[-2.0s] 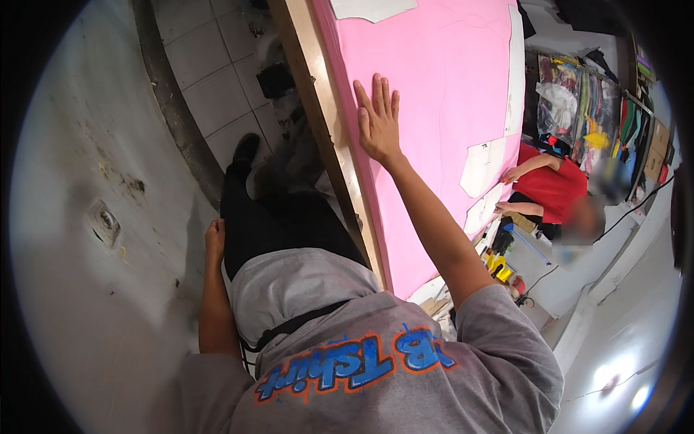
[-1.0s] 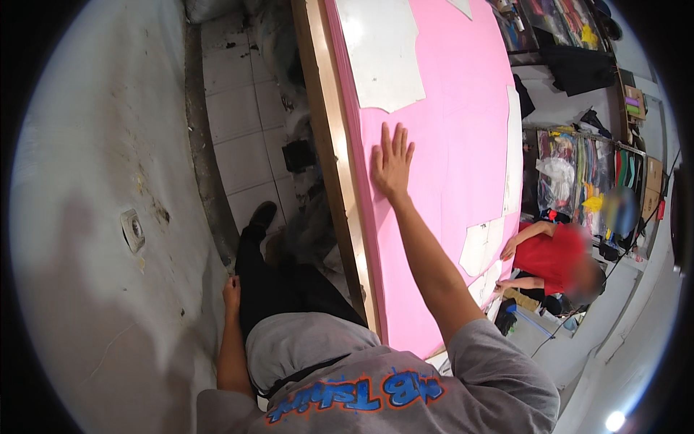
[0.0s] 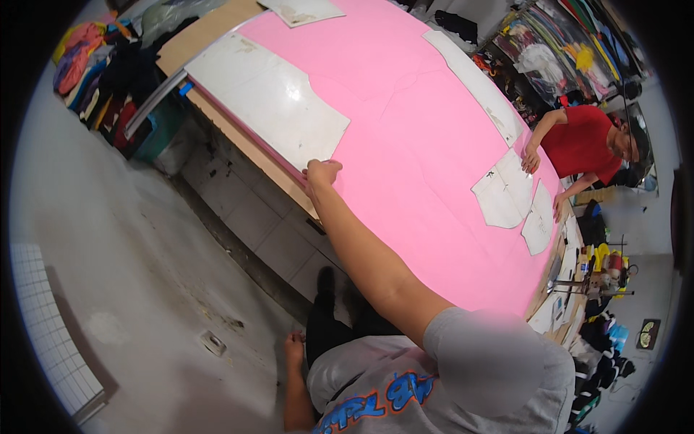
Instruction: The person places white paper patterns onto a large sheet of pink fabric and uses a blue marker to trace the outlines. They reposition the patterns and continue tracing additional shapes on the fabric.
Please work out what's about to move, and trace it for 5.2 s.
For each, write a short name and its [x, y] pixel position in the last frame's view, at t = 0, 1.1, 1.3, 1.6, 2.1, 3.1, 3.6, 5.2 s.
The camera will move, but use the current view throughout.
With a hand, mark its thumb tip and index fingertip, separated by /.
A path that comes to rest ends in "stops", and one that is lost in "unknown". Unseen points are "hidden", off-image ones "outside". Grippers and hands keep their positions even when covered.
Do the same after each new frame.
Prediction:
large white shirt-body pattern: [271, 100] [412, 236] [427, 249] [435, 255] [439, 260] [315, 147] [272, 94] [289, 107]
left hand: [296, 331]/[300, 330] [347, 245]/[349, 244] [356, 245]/[357, 246] [360, 245]/[358, 245] [361, 245]/[359, 245] [267, 170]/[270, 171] [258, 137]/[258, 135] [378, 224]/[380, 221]
right hand: [310, 163]/[326, 160] [448, 300]/[450, 294] [458, 315]/[458, 311] [463, 320]/[468, 317] [460, 322]/[466, 316] [392, 257]/[397, 251] [349, 184]/[353, 181] [451, 338]/[434, 338]

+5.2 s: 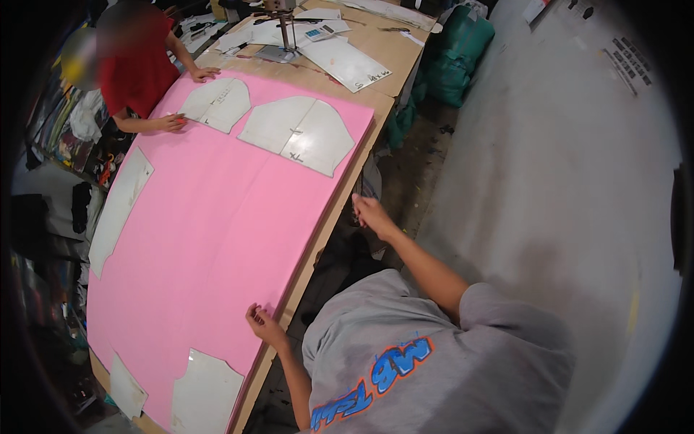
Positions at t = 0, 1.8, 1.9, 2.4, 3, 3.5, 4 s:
blue and white marker: hidden hidden [403, 14] [317, 152] [331, 166] [305, 156] [276, 143]
small white marker cap: hidden hidden [367, 38] [321, 182] [322, 177] [322, 173] hidden
left hand: [257, 309]/[255, 304] [316, 242]/[310, 232] [308, 235]/[304, 229] [327, 181]/[328, 182] [326, 178]/[325, 180] [321, 171]/[329, 172] [333, 151]/[334, 159]
right hand: [354, 195]/[357, 214] [465, 40]/[464, 14] [372, 51]/[368, 33] [315, 162]/[317, 164] [336, 160]/[324, 164] [304, 161]/[312, 167] [273, 146]/[274, 149]

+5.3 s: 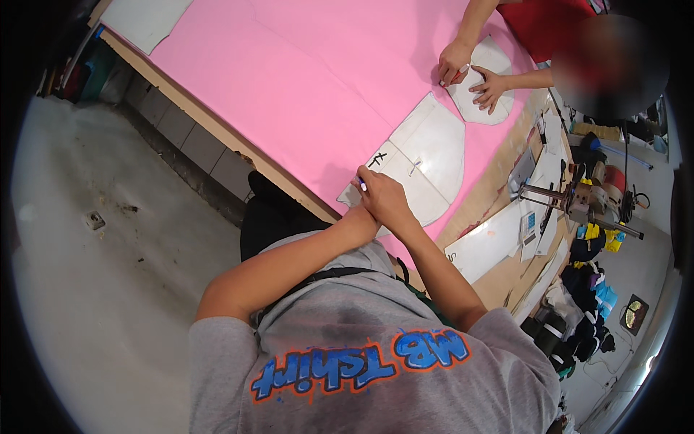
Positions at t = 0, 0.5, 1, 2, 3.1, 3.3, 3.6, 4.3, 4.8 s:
blue and white marker: [361, 182] [356, 183] [356, 181] [404, 160] [359, 209] [358, 209] [363, 210] [387, 238] [383, 241]
left hand: [373, 234]/[372, 220] [368, 228]/[368, 221] [364, 231]/[363, 227] [378, 211]/[369, 203] [363, 197]/[364, 185] [365, 192]/[364, 182] [367, 193]/[365, 182] [368, 197]/[366, 185] [391, 208]/[398, 190]
right hand: [358, 183]/[363, 177] [349, 188]/[352, 188] [351, 184]/[351, 188] [398, 160]/[395, 162] [346, 207]/[347, 200] [347, 208]/[348, 201] [355, 210]/[356, 206] [380, 234]/[379, 234] [377, 240]/[377, 238]

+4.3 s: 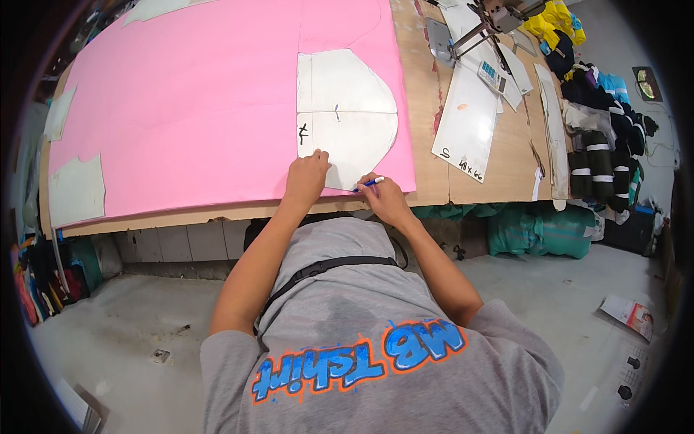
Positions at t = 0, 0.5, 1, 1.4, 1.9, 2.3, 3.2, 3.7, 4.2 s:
blue and white marker: [370, 183] [369, 189] [371, 188] [375, 177] [395, 149] [412, 128] [380, 67] [365, 57] [378, 74]
left hand: [329, 167]/[320, 160] [354, 159]/[346, 141] [356, 170]/[347, 140] [356, 171]/[346, 141] [357, 169]/[346, 142] [356, 143]/[349, 121] [364, 109]/[346, 88] [364, 117]/[346, 88] [364, 116]/[345, 90]
right hand: [360, 186]/[362, 186] [362, 192]/[362, 191] [364, 191]/[364, 189] [368, 181]/[369, 182] [388, 150]/[393, 154] [404, 126]/[405, 130] [375, 64]/[372, 65] [358, 55]/[358, 58] [372, 72]/[373, 74]

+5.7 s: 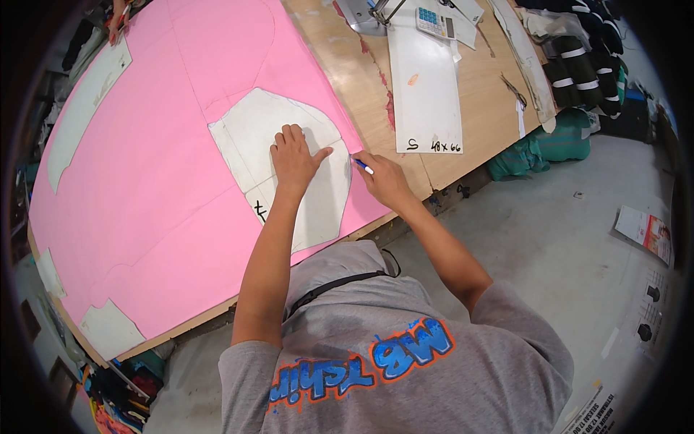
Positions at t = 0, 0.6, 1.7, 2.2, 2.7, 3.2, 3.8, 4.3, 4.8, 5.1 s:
white XL sleeve pattern: [287, 168] [287, 168] [287, 168] [287, 168] [287, 168] [287, 168] [288, 167] [286, 171] [165, 303] [152, 346]
blue and white marker: [362, 166] [362, 194] [228, 111] [233, 102] [267, 73] [275, 69] [390, 160] [415, 203] [347, 231] [319, 247]
small white marker cap: hidden hidden hidden hidden hidden hidden [242, 202] [228, 197] [118, 349] [116, 380]
right hand: [358, 165]/[359, 159] [361, 193]/[360, 186] [225, 118]/[224, 118] [228, 111]/[233, 110] [259, 79]/[267, 82] [268, 70]/[274, 73] [380, 159]/[376, 151] [407, 199]/[401, 188] [339, 230]/[334, 222] [311, 246]/[309, 238]

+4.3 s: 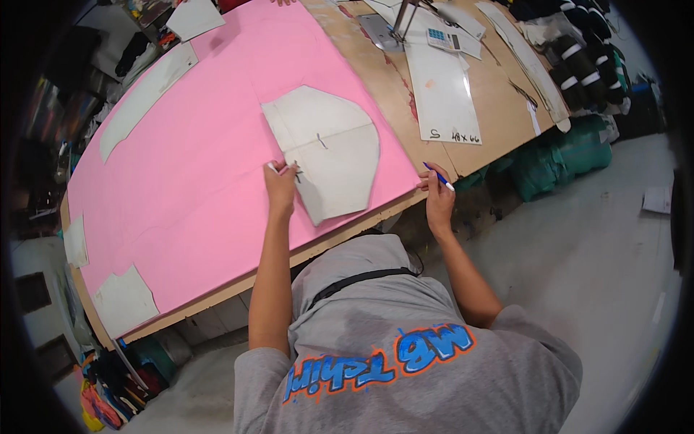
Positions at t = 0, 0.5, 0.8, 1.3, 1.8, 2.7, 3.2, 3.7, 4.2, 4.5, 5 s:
white XL sleeve pattern: [325, 146] [195, 220] [163, 283] [166, 319] [176, 343] [306, 180] [333, 178] [329, 96] [310, 88] stops
folded white M sleeve pattern: [195, 17] [195, 17] [195, 17] [195, 17] [195, 17] [195, 17] [240, 175] [193, 210] [255, 228] [256, 226] [235, 229]
blue and white marker: [439, 177] [378, 205] [351, 224] [347, 223] [307, 238] [357, 182] [339, 211] [332, 113] [302, 211] [309, 217] [291, 223]
small white marker cap: [272, 168] [126, 266] [109, 314] hidden hidden [225, 254] [217, 255] [206, 256] [291, 261] [271, 270] [241, 260]
left hand: [293, 164]/[280, 163] [141, 245]/[139, 254] [111, 306]/[107, 305] [111, 319]/[106, 304] [124, 306]/[124, 297] [234, 242]/[235, 249] [239, 204]/[221, 212] [217, 244]/[211, 248] [292, 258]/[286, 257] [283, 264]/[268, 262] [212, 248]/[225, 247]
right hand: [431, 172]/[426, 165] [371, 202]/[367, 197] [344, 221]/[342, 216] [338, 221]/[340, 217] [293, 237]/[288, 232] [333, 184]/[342, 166] [341, 218]/[334, 212] [326, 125]/[325, 119] [287, 222]/[294, 212] [291, 230]/[299, 220] [276, 237]/[280, 225]

